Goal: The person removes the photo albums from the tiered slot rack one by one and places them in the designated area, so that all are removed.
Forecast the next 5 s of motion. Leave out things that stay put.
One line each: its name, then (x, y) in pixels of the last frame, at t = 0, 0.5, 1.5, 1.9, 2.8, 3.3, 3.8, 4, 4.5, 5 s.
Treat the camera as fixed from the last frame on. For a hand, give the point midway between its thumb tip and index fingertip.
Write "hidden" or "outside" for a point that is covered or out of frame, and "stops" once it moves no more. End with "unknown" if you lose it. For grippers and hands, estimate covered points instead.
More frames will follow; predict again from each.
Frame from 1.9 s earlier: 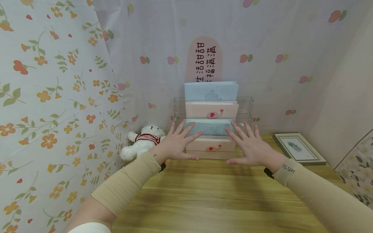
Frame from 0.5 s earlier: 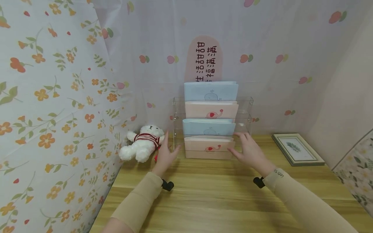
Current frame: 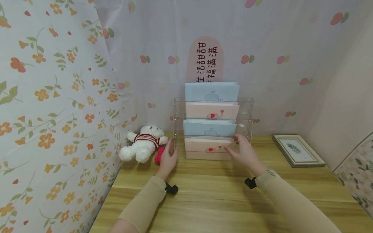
pink elephant photo album: (209, 150) (208, 149) (207, 147) (212, 141) (271, 149) (292, 150) (277, 152) (270, 153) (266, 153) (265, 156)
right hand: (231, 142) (224, 141) (221, 143) (230, 137) (296, 150) (317, 156) (300, 154) (291, 154) (285, 151) (283, 155)

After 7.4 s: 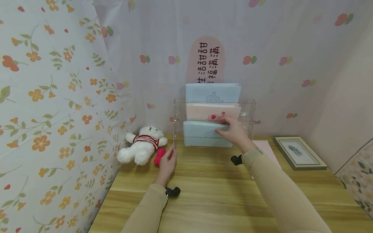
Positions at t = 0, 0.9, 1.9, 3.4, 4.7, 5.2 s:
blue whale photo album: (209, 133) (206, 129) (205, 165) (209, 177) (207, 180) (207, 180)
right hand: (218, 127) (218, 126) (215, 154) (219, 165) (222, 152) (240, 117)

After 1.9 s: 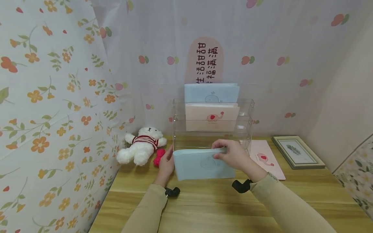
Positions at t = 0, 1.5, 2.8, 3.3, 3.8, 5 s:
blue whale photo album: (205, 164) (209, 176) (206, 179) stops
right hand: (214, 154) (218, 165) (221, 151) (238, 117) (237, 107) (226, 109)

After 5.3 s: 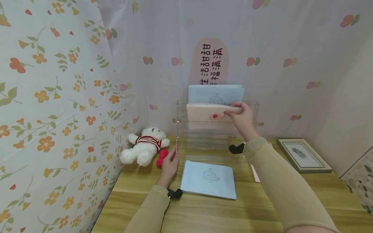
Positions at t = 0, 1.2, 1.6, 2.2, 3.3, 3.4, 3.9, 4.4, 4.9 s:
pink elephant photo album: (213, 113) (205, 151) (205, 178) (205, 208) (209, 213) (209, 213) (209, 218) stops
right hand: (230, 109) (226, 143) (226, 168) (224, 194) (223, 202) (222, 202) (221, 208) (221, 209) (219, 196)

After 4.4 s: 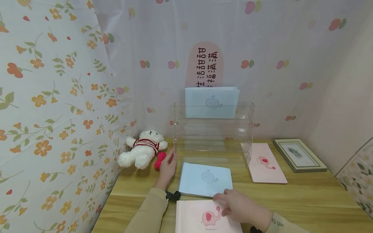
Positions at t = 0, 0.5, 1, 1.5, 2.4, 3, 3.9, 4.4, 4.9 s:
blue whale photo album: (212, 103) (212, 103) (212, 103) (212, 103) (210, 103) (210, 104) (214, 94) (222, 130) (238, 164)
right hand: (219, 210) (217, 197) (224, 129) (232, 94) (225, 89) (224, 93) (234, 89) (243, 123) (259, 161)

